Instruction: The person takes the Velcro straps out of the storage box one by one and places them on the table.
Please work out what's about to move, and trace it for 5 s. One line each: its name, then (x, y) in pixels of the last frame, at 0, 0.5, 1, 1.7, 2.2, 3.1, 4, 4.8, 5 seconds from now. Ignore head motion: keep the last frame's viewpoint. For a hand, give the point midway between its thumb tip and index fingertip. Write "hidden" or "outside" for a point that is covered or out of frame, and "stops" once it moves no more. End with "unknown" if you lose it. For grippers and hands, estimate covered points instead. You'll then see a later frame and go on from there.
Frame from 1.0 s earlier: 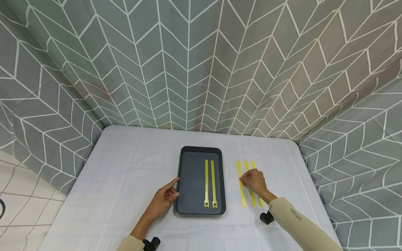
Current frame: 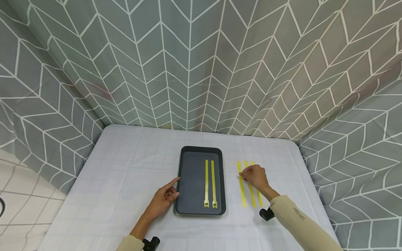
yellow Velcro strap: (207, 183) (207, 183) (207, 183) (207, 183) (206, 183) (205, 182) (200, 183) (207, 174) (212, 173)
right hand: (241, 176) (229, 171) (213, 175) (201, 185) (201, 190) (201, 191) (197, 191) (205, 177) (207, 178)

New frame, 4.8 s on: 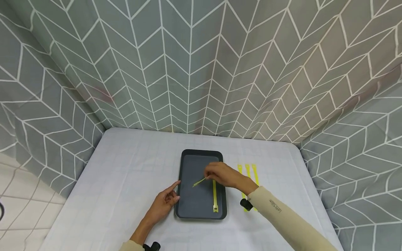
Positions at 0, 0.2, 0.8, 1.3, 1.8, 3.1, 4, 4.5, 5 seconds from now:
yellow Velcro strap: (208, 177) (212, 176) (224, 181) (231, 182) (234, 187) stops
right hand: (206, 180) (207, 181) (218, 176) (229, 176) (234, 181) (236, 181) (225, 172) (215, 179) (211, 192)

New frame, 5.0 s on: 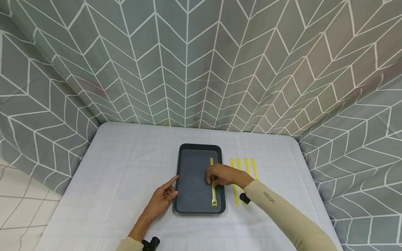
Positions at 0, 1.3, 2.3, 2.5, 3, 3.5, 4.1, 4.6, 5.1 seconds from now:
yellow Velcro strap: (213, 182) (214, 182) (209, 181) (207, 180) (204, 171) (212, 164) (226, 165) (230, 173) (228, 181)
right hand: (209, 187) (213, 189) (207, 187) (204, 185) (200, 176) (205, 160) (223, 158) (229, 168) (227, 175)

